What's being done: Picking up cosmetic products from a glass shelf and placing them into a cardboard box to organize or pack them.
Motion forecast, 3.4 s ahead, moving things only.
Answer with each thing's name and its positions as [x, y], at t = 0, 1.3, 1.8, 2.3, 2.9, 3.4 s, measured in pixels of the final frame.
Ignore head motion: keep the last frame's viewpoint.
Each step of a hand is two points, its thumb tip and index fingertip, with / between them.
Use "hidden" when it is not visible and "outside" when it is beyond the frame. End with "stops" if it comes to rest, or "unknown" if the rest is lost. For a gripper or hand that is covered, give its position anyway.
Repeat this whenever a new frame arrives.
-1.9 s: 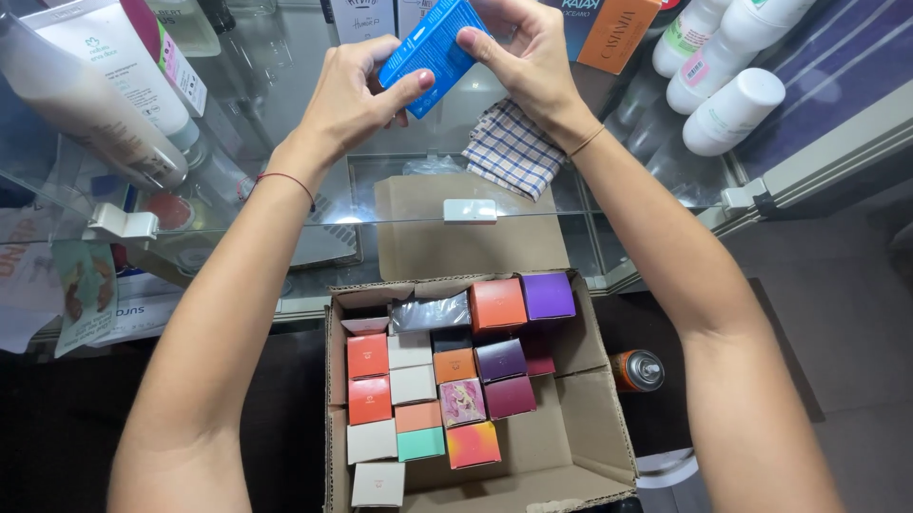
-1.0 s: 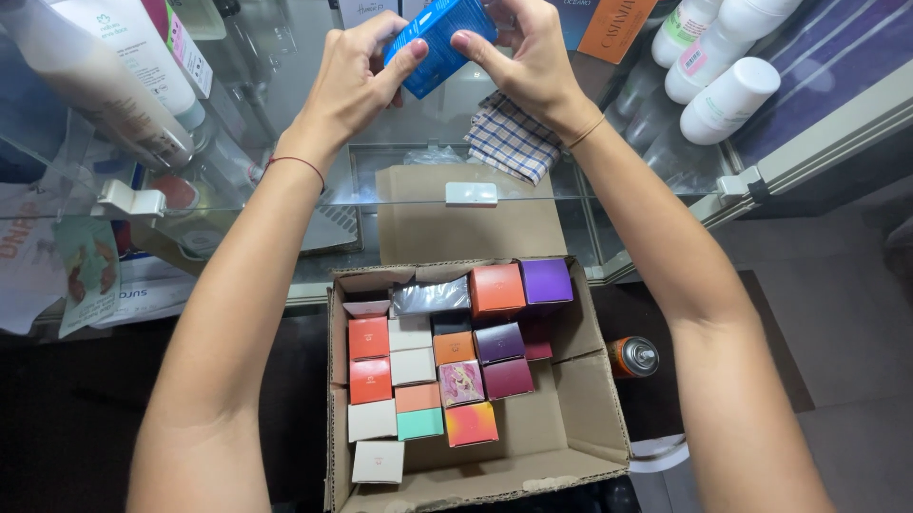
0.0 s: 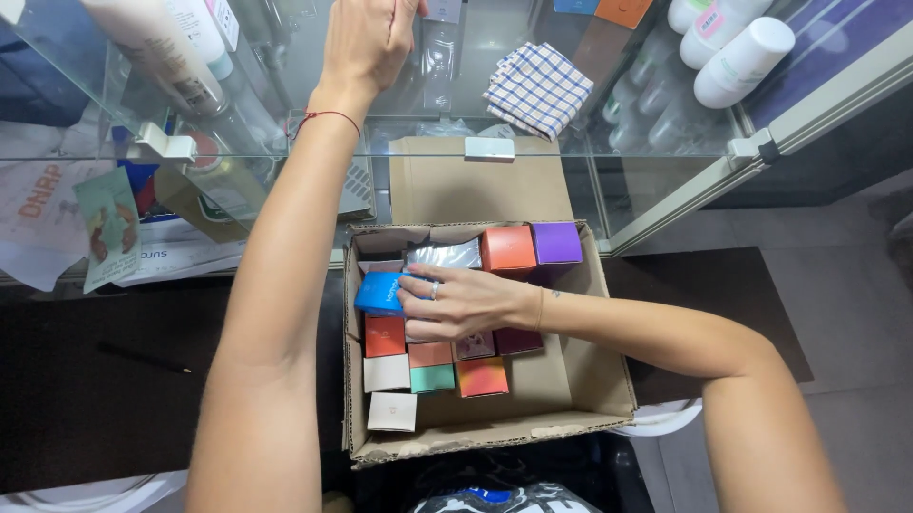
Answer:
white Humor box with black lettering: outside outside outside outside [456, 11] outside
right hand: [408, 327]/[422, 317] [472, 16]/[487, 20] [470, 4]/[485, 8] [466, 5]/outside outside outside

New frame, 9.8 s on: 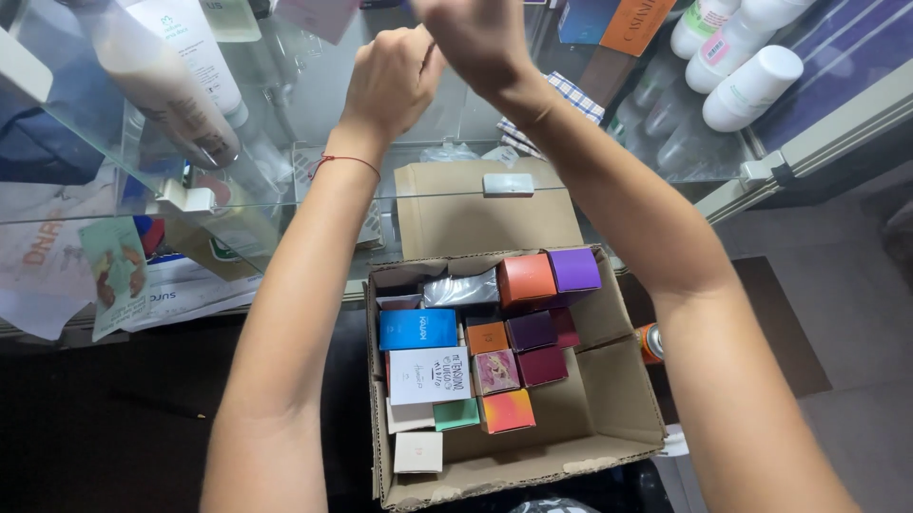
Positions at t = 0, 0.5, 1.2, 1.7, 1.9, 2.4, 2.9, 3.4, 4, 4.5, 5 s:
magenta and white box: [369, 37] [494, 17] [494, 22] [493, 11] [495, 14] [496, 27] [504, 26] [502, 26] [501, 26] [601, 93] [631, 367]
left hand: [439, 49]/[429, 58] [493, 88]/outside [488, 99]/[459, 14] [478, 66]/[444, 32] [474, 59]/[445, 36] [448, 44]/[435, 68] [474, 55]/[447, 62] [476, 62]/[451, 58] [469, 49]/[448, 52] unknown

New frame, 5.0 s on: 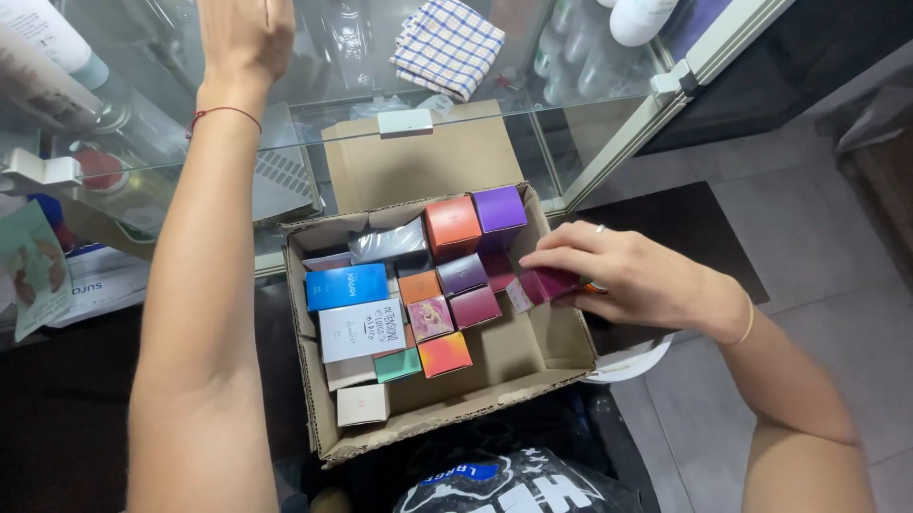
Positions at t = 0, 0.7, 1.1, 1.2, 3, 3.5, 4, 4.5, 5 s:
magenta and white box: [544, 286] [532, 294] [521, 345] [520, 353] [483, 336] stops
left hand: outside/[250, 12] outside/[246, 11] outside/[245, 9] outside/[244, 8] outside [367, 28]/outside [369, 39]/outside [356, 24]/outside outside
right hand: [572, 300]/[529, 259] [537, 288]/[537, 275] [537, 351]/[517, 324] [542, 355]/[519, 332] unknown

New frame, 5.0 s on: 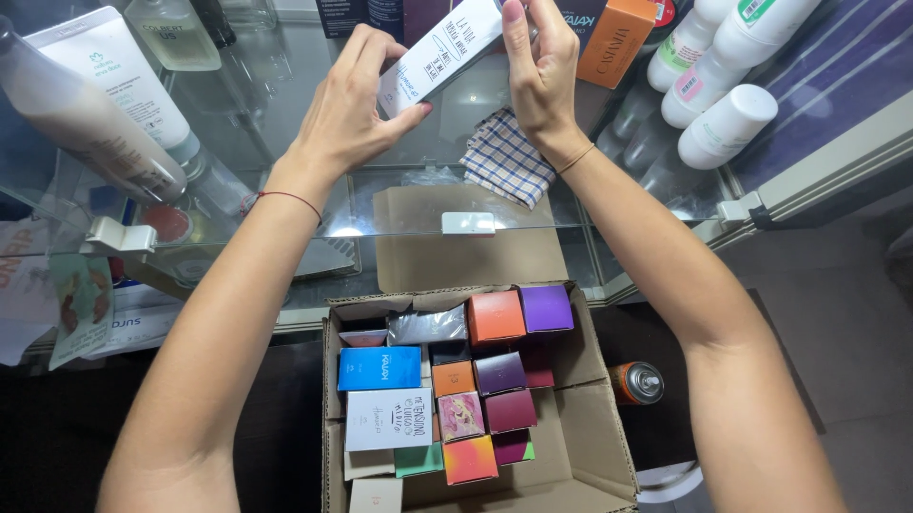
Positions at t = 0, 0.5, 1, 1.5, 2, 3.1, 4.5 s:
long blue and white box: [442, 54] [433, 39] [435, 55] [436, 53] [434, 53] [513, 111] [584, 375]
left hand: [423, 106]/[404, 64] [392, 58]/[415, 39] [402, 64]/[406, 81] [426, 90]/[407, 68] [415, 79]/[409, 61] [379, 54]/[408, 112] [368, 53]/[388, 113]
right hand: [512, 6]/[494, 14] [473, 35]/outside [473, 38]/outside [490, 20]/outside [496, 22]/outside [535, 146]/[572, 48] [624, 388]/[584, 335]

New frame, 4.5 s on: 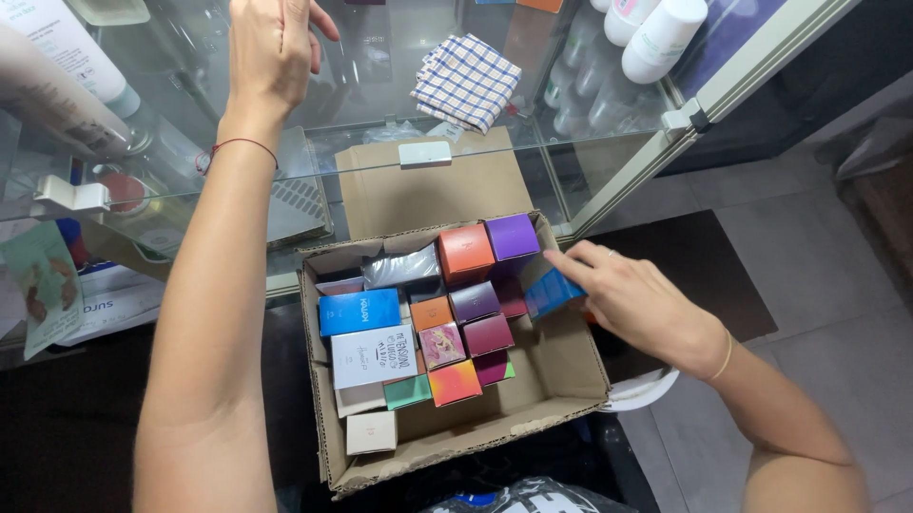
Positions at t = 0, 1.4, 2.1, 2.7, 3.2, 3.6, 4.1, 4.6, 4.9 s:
long blue and white box: [553, 292] [393, 271] [380, 300] stops
left hand: outside/[332, 48] outside/[330, 47] outside/[324, 45] outside unknown
right hand: [590, 298]/[549, 253] [441, 288]/[435, 262] [421, 187]/[428, 179] outside outside outside outside outside outside

